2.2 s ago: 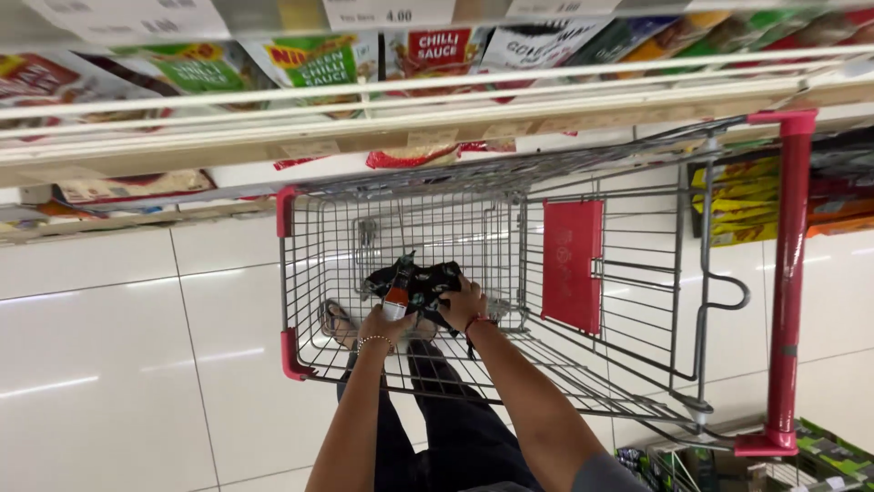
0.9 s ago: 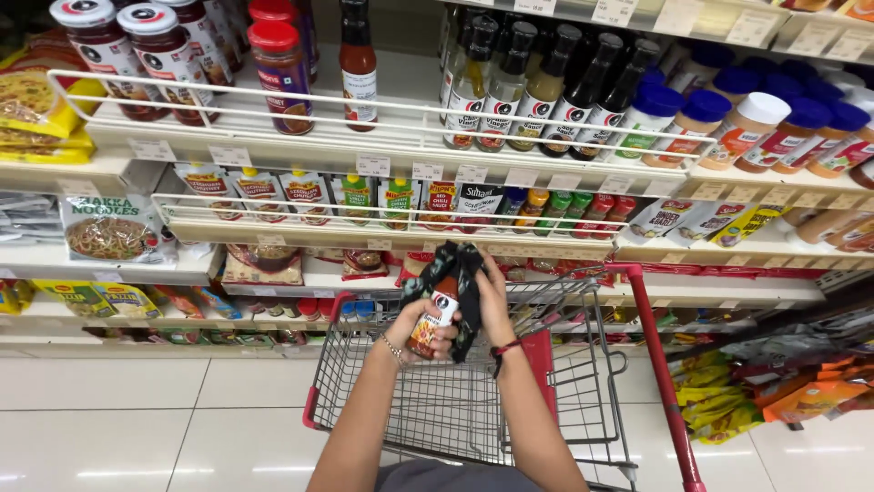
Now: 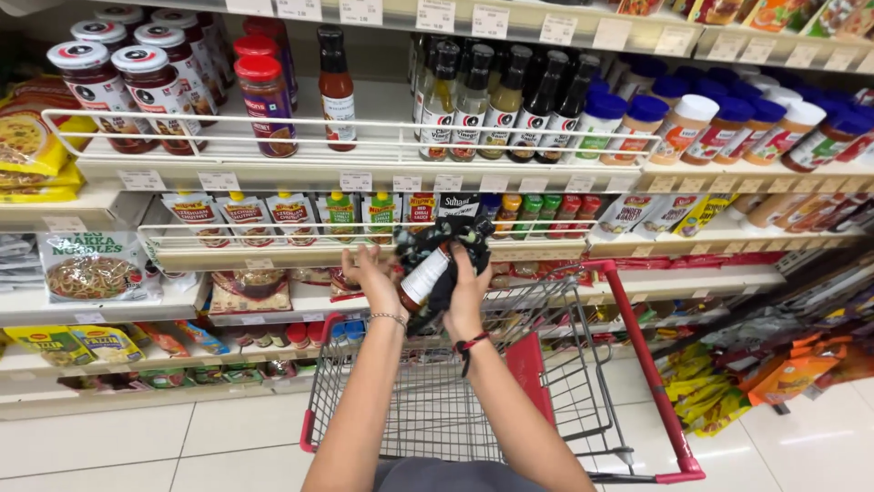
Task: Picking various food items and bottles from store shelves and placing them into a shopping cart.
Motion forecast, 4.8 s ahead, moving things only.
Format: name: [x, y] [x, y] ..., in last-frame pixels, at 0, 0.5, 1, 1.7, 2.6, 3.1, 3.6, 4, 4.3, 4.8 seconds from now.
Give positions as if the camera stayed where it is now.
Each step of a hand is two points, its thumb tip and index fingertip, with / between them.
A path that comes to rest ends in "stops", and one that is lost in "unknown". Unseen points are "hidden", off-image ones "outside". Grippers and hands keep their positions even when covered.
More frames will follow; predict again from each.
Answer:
red chilli sauce bottle with black cap: [427, 273] [429, 245] [408, 244] [403, 256] [430, 262] [417, 256] [408, 252] [428, 254] [442, 269] [412, 304]
black patterned cloth: [448, 262] [432, 297] [428, 300] [425, 326] [439, 332] [440, 322] [440, 319] [436, 333] [439, 347] [436, 365]
left hand: [359, 242]/[346, 242] [393, 217]/[430, 214] [406, 222]/[416, 214] [439, 255]/[421, 250] [458, 266]/[440, 254] [451, 260]/[433, 250] [445, 259]/[429, 255] [449, 265]/[418, 251] [449, 279]/[437, 263] [403, 292]/[412, 296]
right hand: [460, 246]/[463, 241] [416, 281]/[426, 265] [420, 282]/[426, 260] [436, 276]/[426, 280] [452, 278]/[441, 284] [457, 283]/[448, 286] [462, 281]/[449, 284] [455, 289]/[443, 294] [449, 292]/[437, 293] [431, 302]/[434, 293]

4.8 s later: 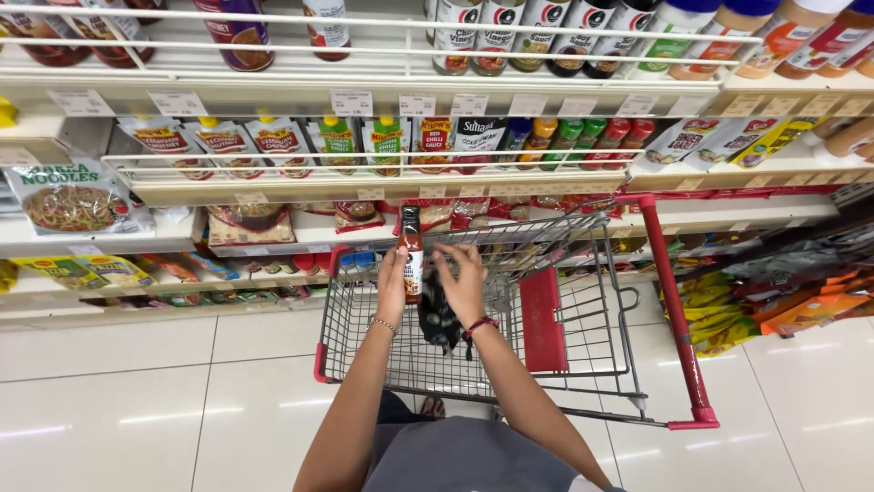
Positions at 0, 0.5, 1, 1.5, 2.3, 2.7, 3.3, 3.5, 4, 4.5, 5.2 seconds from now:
red chilli sauce bottle with black cap: [411, 260] [401, 169] hidden outside outside outside hidden hidden hidden outside outside
red chilli sauce bottle with black cap: [326, 21] [326, 21] [326, 21] [326, 21] [326, 21] [326, 21] outside outside outside [364, 5] outside
black patterned cloth: [440, 312] [429, 337] stops
left hand: [400, 247]/[411, 249] [389, 156]/[404, 147] [373, 72]/[352, 29] [367, 78]/[347, 31] [355, 82]/[339, 31] [355, 85]/[340, 32] [349, 112]/[301, 39] [332, 108]/[301, 35] [327, 102]/[296, 32] [333, 83]/[298, 29] [336, 89]/[290, 25]
right hand: [432, 259]/[436, 248] [416, 155]/[427, 151] outside outside outside outside outside outside outside outside outside

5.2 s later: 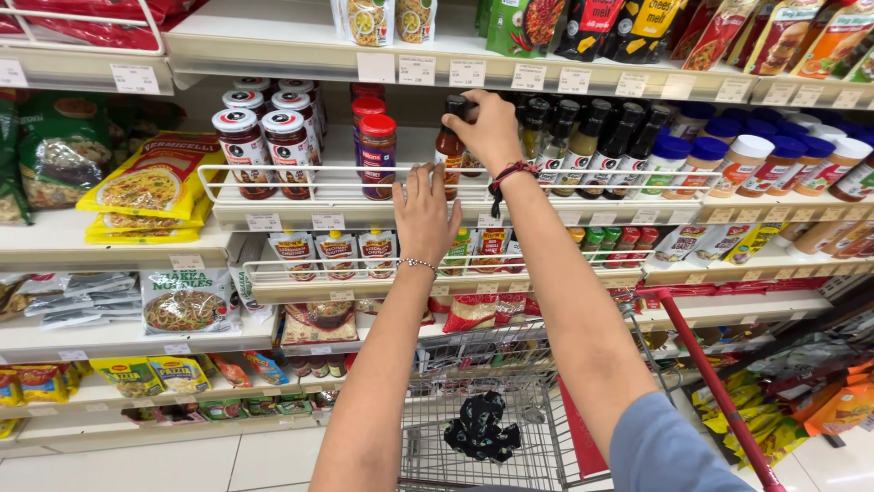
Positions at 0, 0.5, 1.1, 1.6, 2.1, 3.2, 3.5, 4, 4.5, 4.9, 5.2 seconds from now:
red chilli sauce bottle with black cap: [472, 148] [472, 148] [470, 137] [475, 137] [480, 149] [486, 156] [493, 158] [499, 151] stops
red chilli sauce bottle with black cap: [449, 148] [447, 145] [447, 145] [447, 145] [447, 145] [457, 153] [465, 154] stops
left hand: [456, 200]/[434, 164] [431, 182]/[425, 142] [437, 187]/[424, 142] [436, 190]/[427, 144] [437, 191]/[427, 146] [457, 160]/[437, 150] [465, 160]/[445, 148] [480, 165]/[450, 127] [566, 118]/[560, 102] stops
right hand: [446, 119]/[462, 98] [484, 99]/[487, 92] [471, 109]/[499, 98] [470, 97]/[493, 103] [475, 116]/[485, 130] [484, 117]/[498, 105] [495, 120]/[509, 108] [554, 92]/[563, 87] [577, 122]/[589, 105] [582, 116]/[592, 102] [587, 116]/[593, 102]

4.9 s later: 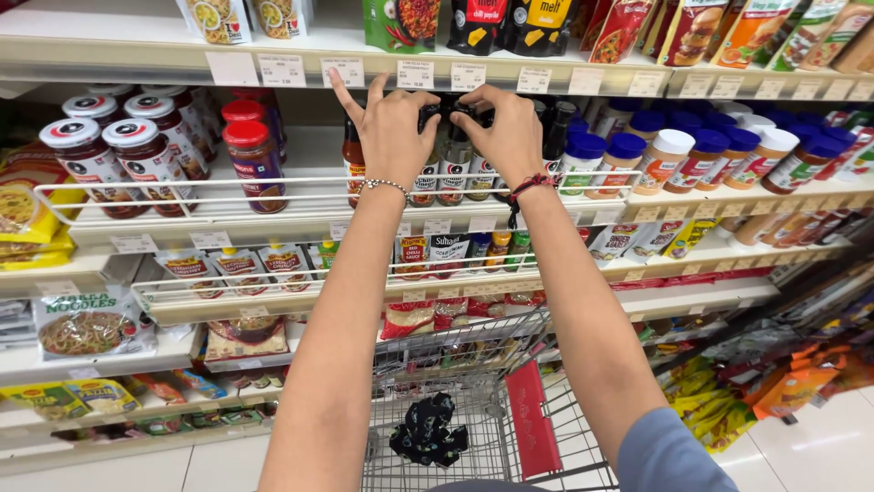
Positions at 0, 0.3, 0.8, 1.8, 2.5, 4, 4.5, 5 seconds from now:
left hand: [437, 116]/[433, 102] [441, 116]/[435, 104] [507, 109]/[498, 96] [513, 123]/[503, 95] [467, 119]/[474, 100] [514, 122]/[508, 105] [522, 196]/[533, 173] [439, 425]/[434, 405]
right hand: [454, 116]/[465, 100] [459, 116]/[468, 100] [533, 108]/[542, 89] [534, 118]/[540, 99] [531, 120]/[540, 101] [575, 127]/[587, 104] [572, 183]/[574, 171] [460, 403]/[455, 382]

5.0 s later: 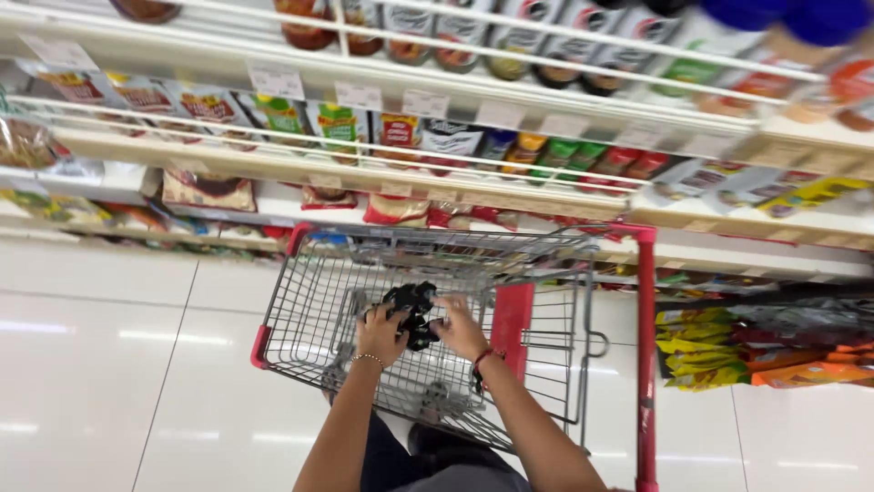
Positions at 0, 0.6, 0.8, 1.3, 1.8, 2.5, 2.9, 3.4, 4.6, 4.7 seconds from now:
black patterned cloth: [408, 314] [412, 306] [511, 359] stops
wire shopping cart with red handle: [451, 328] [451, 328] [451, 328] [451, 328] [451, 328] [547, 420] [550, 382] [577, 361] [558, 368] [558, 368]
orange sauce jar with blue lid: [748, 71] hidden hidden hidden hidden hidden hidden hidden [793, 6] outside
left hand: [405, 336]/[405, 314] [397, 339]/[406, 311] [400, 351]/[403, 321] [392, 374]/[393, 337] [442, 416]/[413, 401] [456, 435]/[429, 428] [474, 415]/[439, 438] [494, 402]/[468, 411] [828, 30]/outside outside
right hand: [432, 323]/[432, 299] [428, 355]/[416, 344] [449, 368]/[459, 336] [493, 374]/[496, 359] [486, 431]/[484, 408] [470, 485]/[493, 491] [492, 470]/[519, 472] [536, 458]/[557, 436] outside outside

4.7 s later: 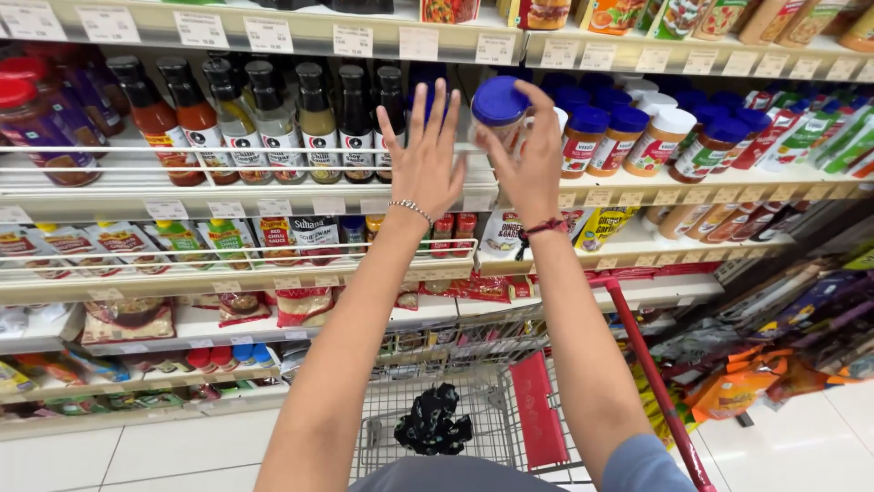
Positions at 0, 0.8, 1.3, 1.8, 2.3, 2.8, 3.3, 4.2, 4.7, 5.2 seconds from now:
black patterned cloth: [433, 421] [433, 421] [434, 402] [427, 353] [435, 358] [459, 383] [480, 376] [483, 350] [491, 357] [480, 417]
orange sauce jar with blue lid: [501, 120] [398, 401] [384, 449] [393, 436] [429, 402] [437, 393] [455, 390] [452, 308] [479, 345] [474, 339]
left hand: [462, 158]/[452, 98] [383, 375]/[391, 384] [366, 425]/[378, 427] [370, 413]/[386, 417] [408, 365]/[421, 381] [421, 343]/[427, 364] [433, 338]/[440, 348] [430, 311]/[426, 303] [485, 335]/[463, 318] [501, 352]/[449, 317]
right hand: [481, 137]/[516, 96] [427, 371]/[423, 370] [421, 431]/[429, 414] [430, 373]/[432, 348] [433, 356]/[440, 350] [449, 360]/[446, 340] [467, 356]/[465, 331] [486, 335]/[483, 316] [502, 313]/[481, 305] [485, 336]/[473, 342]

